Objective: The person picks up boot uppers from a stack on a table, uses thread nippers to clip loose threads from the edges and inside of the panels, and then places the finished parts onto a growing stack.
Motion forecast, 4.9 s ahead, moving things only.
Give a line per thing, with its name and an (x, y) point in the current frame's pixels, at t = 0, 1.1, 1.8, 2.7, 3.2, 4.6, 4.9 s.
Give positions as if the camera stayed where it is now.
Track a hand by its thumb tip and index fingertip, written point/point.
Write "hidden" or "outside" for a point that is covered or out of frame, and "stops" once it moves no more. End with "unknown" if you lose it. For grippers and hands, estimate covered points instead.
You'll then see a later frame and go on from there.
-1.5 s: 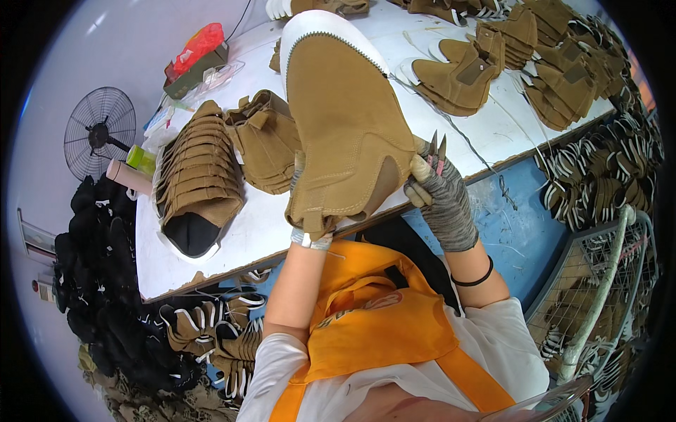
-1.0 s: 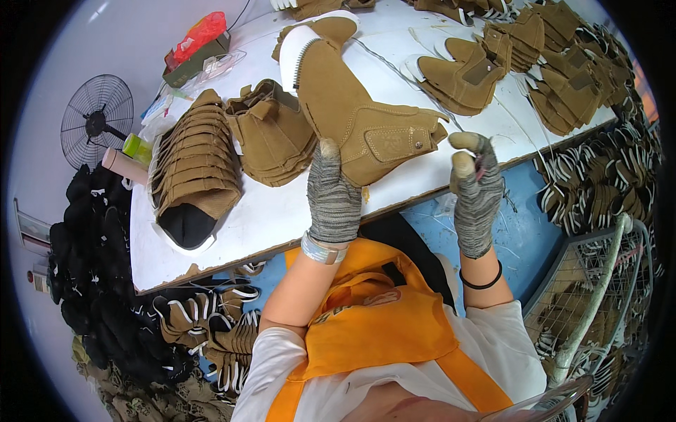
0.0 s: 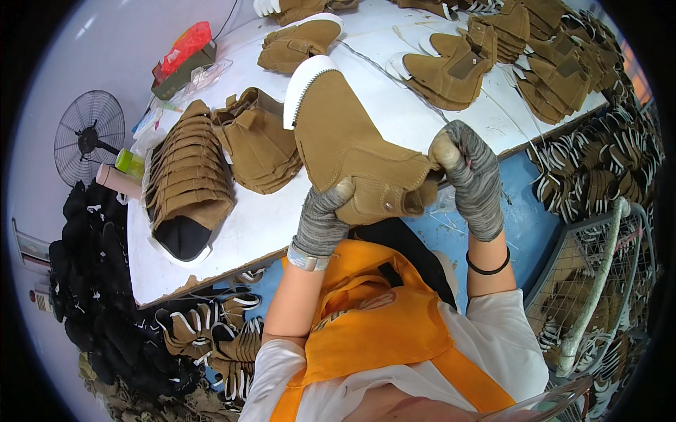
brown boot upper with white toe: (354, 153) (320, 126) (366, 119) (358, 115) (341, 109) (201, 104) (243, 118)
pink-handled thread nippers: hidden (456, 161) (465, 139) (441, 151) (436, 154) hidden hidden
left hand: (345, 184)/(357, 155) (300, 158)/(327, 132) (308, 133)/(344, 107) (350, 145)/(347, 119) (298, 142)/(326, 119) (190, 124)/(210, 110) (221, 141)/(227, 134)
right hand: (434, 149)/(437, 144) (437, 165)/(419, 170) (460, 131)/(439, 131) (412, 163)/(410, 135) (429, 167)/(397, 143) (285, 76)/(289, 77) (284, 88)/(297, 94)

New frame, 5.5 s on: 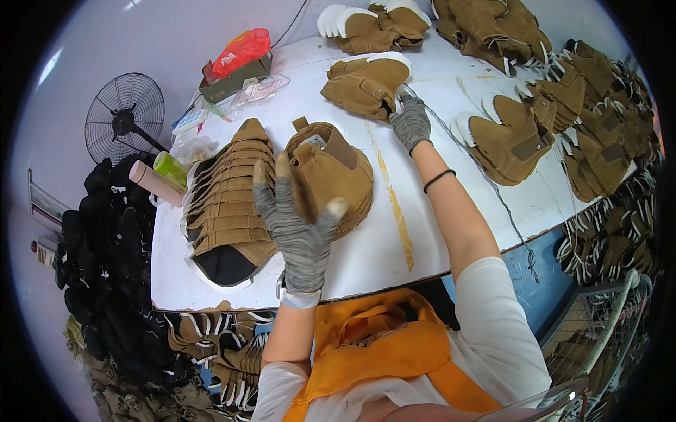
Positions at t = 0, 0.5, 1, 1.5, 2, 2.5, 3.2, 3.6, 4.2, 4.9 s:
brown boot upper with white toe: (368, 82) (418, 86) (466, 191) (467, 205) (469, 230) (476, 227) (470, 233) (469, 241) (456, 234) (457, 234)
pink-handled thread nippers: (401, 100) (475, 108) hidden hidden hidden (452, 237) (465, 262) (457, 254) (445, 241) (442, 239)
left hand: (343, 196)/(286, 160) (332, 189)/(303, 152) (448, 225)/(434, 191) (450, 240)/(439, 213) (441, 236)/(431, 224) (445, 245)/(437, 230) (439, 249)/(430, 226) (438, 251)/(431, 240) (431, 249)/(429, 238) (431, 250)/(430, 239)
right hand: (395, 107)/(401, 98) (465, 101)/(465, 88) (507, 210)/(509, 194) (531, 209)/(531, 188) (519, 224)/(501, 217) (455, 245)/(459, 212) (453, 259)/(452, 238) (491, 241)/(493, 221) (455, 249)/(450, 226) (453, 249)/(449, 231)

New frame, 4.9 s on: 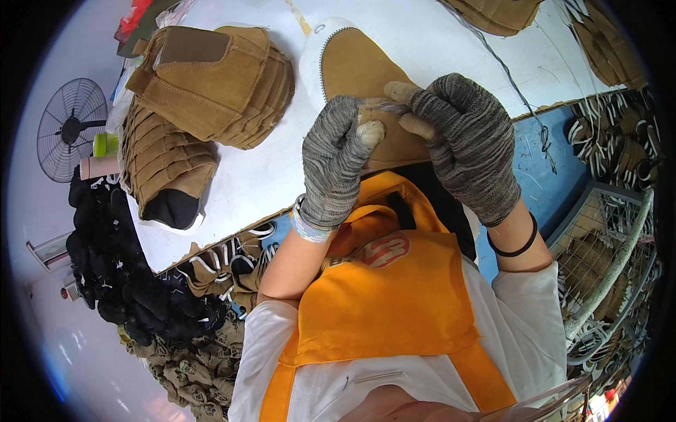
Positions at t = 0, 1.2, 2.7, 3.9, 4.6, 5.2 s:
brown boot upper with white toe: (372, 93) (367, 90) (362, 84) (379, 74) (375, 66) (399, 78)
pink-handled thread nippers: (391, 107) (385, 107) (390, 119) (479, 118) (504, 122) (530, 128)
left hand: (377, 126)/(377, 110) (375, 130)/(369, 112) (384, 139)/(371, 107) (363, 124)/(334, 81) (368, 105)/(372, 78) (330, 100)/(356, 71)
right hand: (415, 121)/(401, 93) (412, 117)/(391, 85) (410, 90)/(392, 75) (439, 127)/(450, 107) (475, 111)/(485, 84) (486, 115)/(493, 73)

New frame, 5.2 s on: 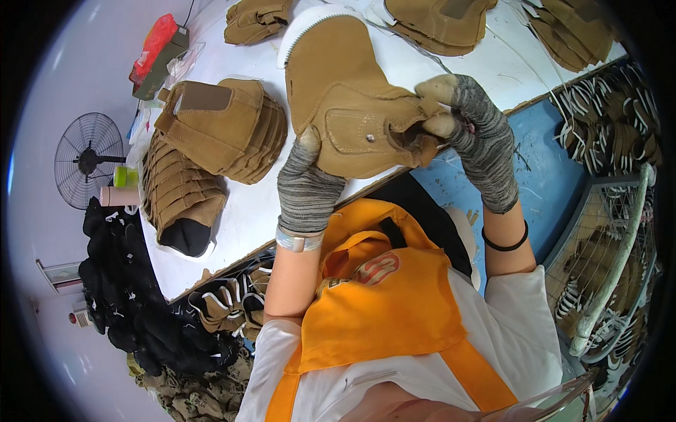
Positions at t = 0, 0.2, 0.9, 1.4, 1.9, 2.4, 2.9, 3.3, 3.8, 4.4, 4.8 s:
brown boot upper with white toe: (354, 111) (352, 112) (317, 94) (315, 88) (323, 91) (327, 100) (329, 96) (284, 88) (289, 84) (304, 85) (333, 111)
pink-handled thread nippers: (468, 127) (463, 126) (455, 134) (449, 139) (443, 166) (427, 164) (460, 133) (430, 123) (428, 123) (464, 104) (457, 100)
left hand: (305, 135)/(327, 111) (302, 138)/(324, 115) (267, 132)/(287, 108) (265, 123)/(286, 102) (280, 120)/(282, 92) (289, 113)/(297, 93) (286, 123)/(293, 97) (274, 147)/(256, 109) (288, 148)/(266, 109) (267, 136)/(276, 104) (286, 132)/(301, 109)
right hand: (426, 125)/(427, 89) (416, 140)/(413, 101) (430, 121)/(417, 112) (405, 153)/(401, 151) (423, 147)/(409, 118) (425, 138)/(408, 122) (416, 140)/(419, 106) (433, 140)/(423, 141) (428, 136)/(424, 146) (463, 123)/(440, 128) (442, 110)/(425, 114)

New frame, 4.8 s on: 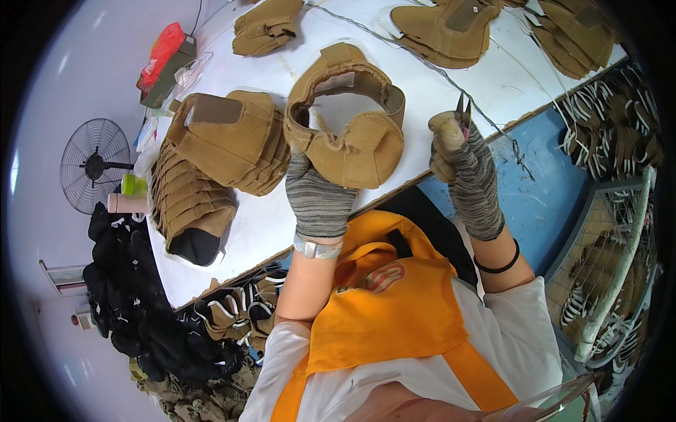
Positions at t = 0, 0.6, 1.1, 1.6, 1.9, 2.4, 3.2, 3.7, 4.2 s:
brown boot upper with white toe: (343, 127) (349, 117) (336, 124) (336, 120) (341, 118) (350, 131) (364, 122) (346, 126) (312, 149)
pink-handled thread nippers: (464, 116) (461, 125) (415, 152) (498, 126) (522, 154) (449, 140) (467, 130) (447, 120) (404, 122)
left hand: (297, 147)/(312, 124) (294, 142)/(318, 122) (300, 144)/(320, 120) (290, 141)/(310, 119) (283, 155)/(306, 131) (287, 153)/(323, 126) (293, 168)/(327, 135) (281, 186)/(305, 139) (276, 213)/(283, 175)
right hand: (450, 126)/(433, 129) (441, 130)/(433, 129) (405, 149)/(409, 128) (464, 130)/(468, 113) (506, 145)/(508, 133) (422, 152)/(410, 137) (450, 124)/(437, 137) (430, 124)/(417, 132) (387, 122)/(376, 129)

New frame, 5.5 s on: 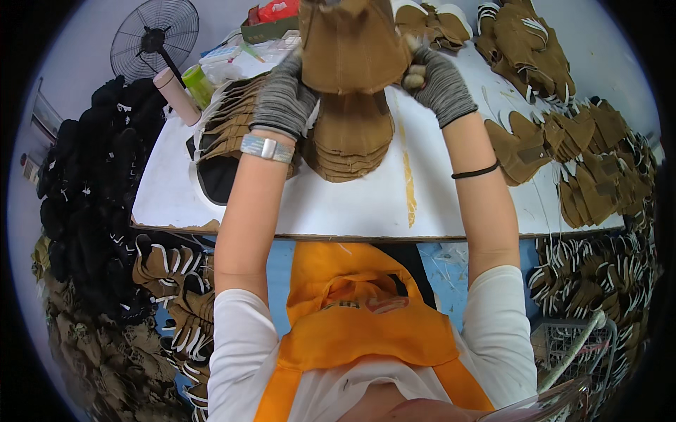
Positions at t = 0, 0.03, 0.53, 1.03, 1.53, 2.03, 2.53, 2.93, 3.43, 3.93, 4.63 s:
brown boot upper with white toe: (351, 44) (350, 49) (351, 98) (359, 113) (359, 110) (352, 108) (370, 117) (370, 115) (388, 119) (330, 54) (379, 119)
pink-handled thread nippers: hidden hidden (415, 95) (377, 69) (444, 96) (423, 78) (421, 100) (420, 124) (415, 164) (403, 166) (404, 167)
small stack of brown boot uppers: (397, 60) (397, 60) (397, 60) (397, 60) (397, 60) (395, 61) (420, 84) stops
left hand: (305, 50)/(314, 43) (303, 57)/(313, 50) (315, 116)/(311, 96) (364, 112)/(347, 78) (344, 98)/(329, 79) (338, 92)/(324, 75) (371, 112)/(356, 93) (360, 105)/(355, 83) (392, 93)/(383, 83) (302, 3)/(307, 1) (370, 130)/(368, 97)
right hand: (412, 43)/(412, 46) (406, 50)/(406, 53) (398, 96)/(404, 96) (370, 69)/(360, 71) (430, 93)/(430, 93) (420, 77)/(422, 72) (450, 113)/(452, 106) (418, 160)/(415, 155) (393, 158)/(403, 154) (383, 166)/(397, 157) (391, 165)/(395, 158)

